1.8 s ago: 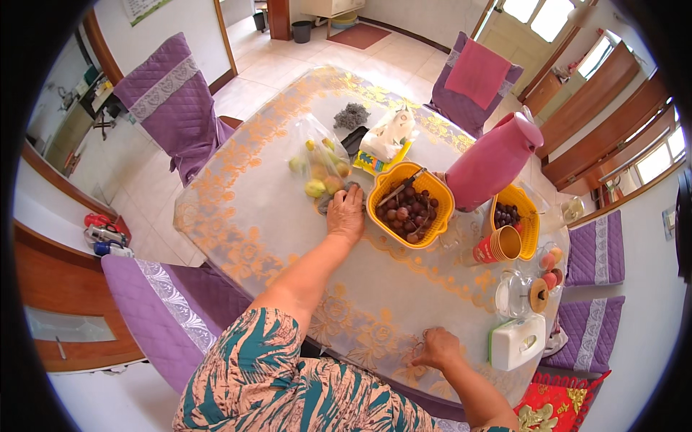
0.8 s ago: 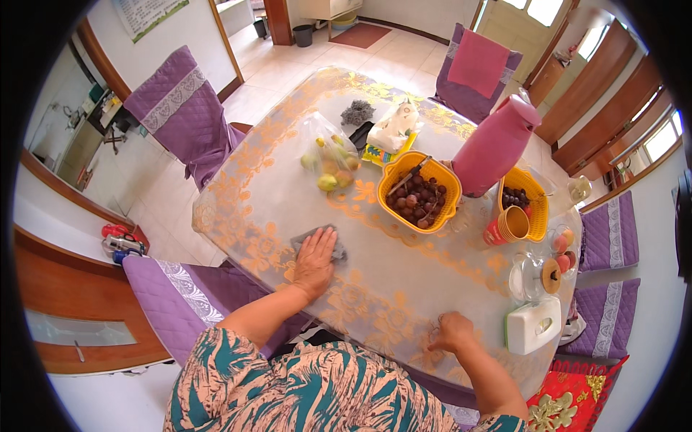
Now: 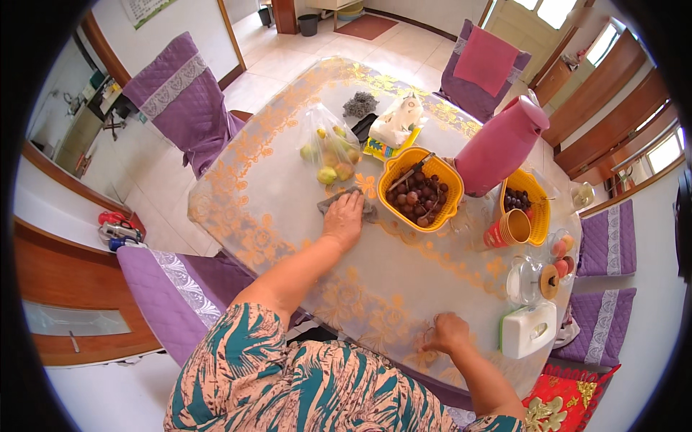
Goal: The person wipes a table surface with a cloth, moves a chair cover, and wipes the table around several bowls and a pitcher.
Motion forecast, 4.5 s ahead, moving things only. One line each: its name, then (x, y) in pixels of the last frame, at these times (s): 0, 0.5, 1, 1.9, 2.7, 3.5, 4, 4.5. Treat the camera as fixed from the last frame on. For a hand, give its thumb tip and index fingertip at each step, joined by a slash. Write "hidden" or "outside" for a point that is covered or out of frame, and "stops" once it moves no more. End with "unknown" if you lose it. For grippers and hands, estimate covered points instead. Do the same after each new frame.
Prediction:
grey wiping cloth: (347, 205) (332, 238) (298, 223) (323, 210) (324, 213) (340, 227) (401, 244) (337, 219)
left hand: (357, 217)/(360, 197) (316, 218)/(333, 224) (288, 210)/(301, 207) (342, 219)/(332, 195) (335, 220)/(323, 195) (348, 235)/(341, 208) (413, 261)/(410, 231) (355, 237)/(355, 209)

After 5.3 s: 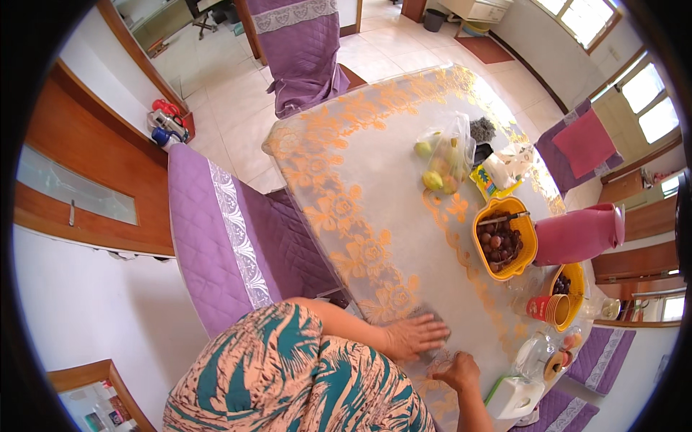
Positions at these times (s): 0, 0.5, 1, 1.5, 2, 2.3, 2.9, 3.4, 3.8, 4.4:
grey wiping cloth: (428, 330) (295, 149) (346, 112) (381, 129) (423, 252) (427, 270) (466, 309) (491, 341) (510, 327) (491, 349)
left hand: (417, 352)/(444, 337) (315, 157)/(303, 135) (365, 112)/(347, 97) (396, 142)/(393, 120) (430, 273)/(439, 243) (384, 224)/(377, 197) (353, 217)/(344, 193) stops
right hand: (430, 378)/(455, 363) (428, 379)/(455, 366) (424, 384)/(451, 372) (425, 385)/(451, 369) (429, 374)/(450, 359) (423, 323)/(440, 308) (441, 310)/(468, 295) (472, 337)/(497, 330) (504, 321)/(523, 314) (472, 351)/(496, 340)

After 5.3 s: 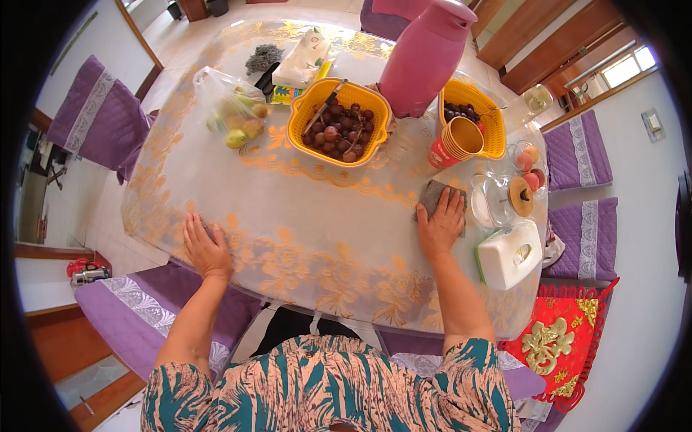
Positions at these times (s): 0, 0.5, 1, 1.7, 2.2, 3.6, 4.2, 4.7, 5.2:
grey wiping cloth: (442, 205) (366, 185) (445, 208) (404, 217) (453, 304) (327, 263) (469, 311) (432, 235) (355, 201)
right hand: (418, 209)/(446, 189) (350, 201)/(362, 168) (426, 215)/(448, 197) (383, 235)/(399, 203) (434, 319)/(458, 290) (315, 293)/(313, 254) (448, 324)/(469, 294) (407, 250)/(429, 218) (340, 225)/(348, 187)

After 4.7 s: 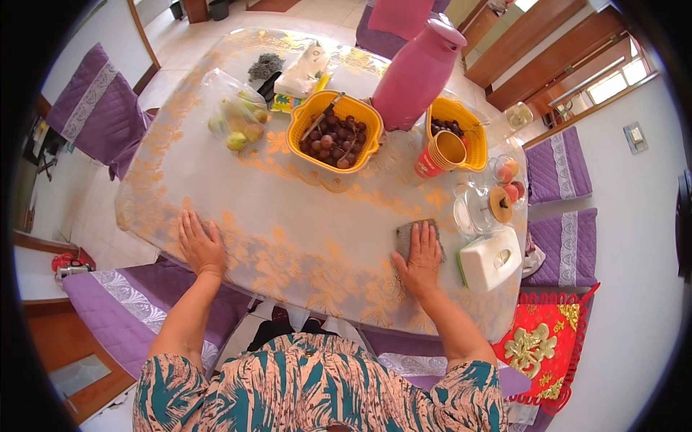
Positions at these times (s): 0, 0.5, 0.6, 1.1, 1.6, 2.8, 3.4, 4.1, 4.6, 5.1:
grey wiping cloth: (418, 241) (348, 207) (381, 209) (436, 205) (429, 255) (390, 294) (242, 261) (419, 225) (290, 170) (283, 154)
left hand: (210, 224)/(190, 211) (211, 225)/(191, 212) (211, 225)/(191, 212) (209, 227)/(190, 212) (212, 227)/(191, 213) (220, 219)/(199, 206) (125, 322)/(114, 311) (120, 333)/(100, 323) (123, 338)/(102, 338) (124, 340)/(102, 338)
right hand: (394, 256)/(416, 226) (332, 229)/(341, 194) (362, 226)/(376, 195) (417, 209)/(439, 192) (408, 261)/(432, 239) (373, 318)/(377, 286) (248, 288)/(228, 258) (399, 215)/(428, 210) (274, 187)/(284, 157) (266, 163)/(286, 134)

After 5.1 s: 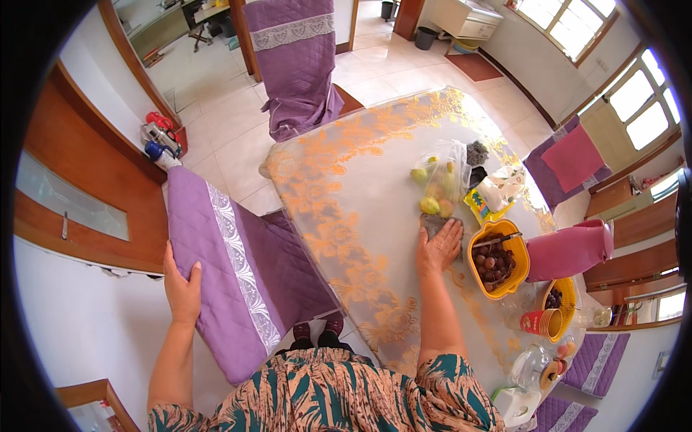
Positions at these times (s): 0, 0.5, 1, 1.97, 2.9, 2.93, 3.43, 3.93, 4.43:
grey wiping cloth: (440, 232) (402, 227) (355, 162) (367, 281) (380, 299) (378, 297) (448, 362) (395, 305) (398, 311)
left hand: (193, 265)/(169, 242) (195, 268)/(170, 243) (195, 273)/(169, 247) (195, 260)/(175, 236) (195, 255)/(180, 230) (195, 255)/(180, 230) (196, 258)/(181, 232) (183, 263)/(187, 240) (194, 267)/(194, 258)
right hand: (423, 229)/(452, 219) (381, 231)/(404, 208) (332, 168)/(351, 146) (345, 294)/(357, 266) (359, 298)/(384, 283) (356, 295)/(380, 280) (441, 348)/(465, 349) (370, 306)/(406, 294) (375, 310)/(409, 299)

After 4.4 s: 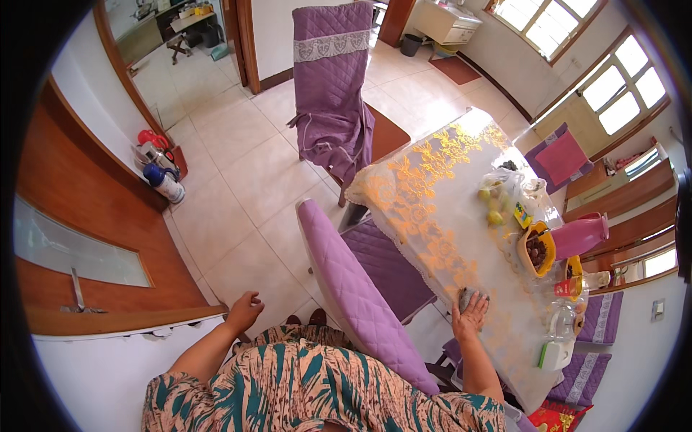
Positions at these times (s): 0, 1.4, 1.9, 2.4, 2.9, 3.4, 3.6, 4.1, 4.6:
grey wiping cloth: (471, 302) (418, 231) (400, 219) (419, 182) (419, 180) (420, 180) (421, 180) (420, 183) (384, 193)
purple quilted chair cover with lace band: (332, 95) (332, 95) (332, 95) (337, 88) (343, 87) (352, 89) (339, 91) stops
left hand: (262, 305)/(256, 294) (227, 213)/(228, 212) (310, 157)/(316, 154) (359, 156)/(373, 156) (381, 165)/(382, 167) (360, 130)/(372, 117) (325, 138)/(337, 128) (332, 142)/(337, 139) (321, 139)/(322, 139)
right hand: (453, 306)/(477, 291) (399, 226)/(427, 220) (376, 217)/(405, 208) (403, 178)/(427, 178) (401, 173)/(424, 180) unknown

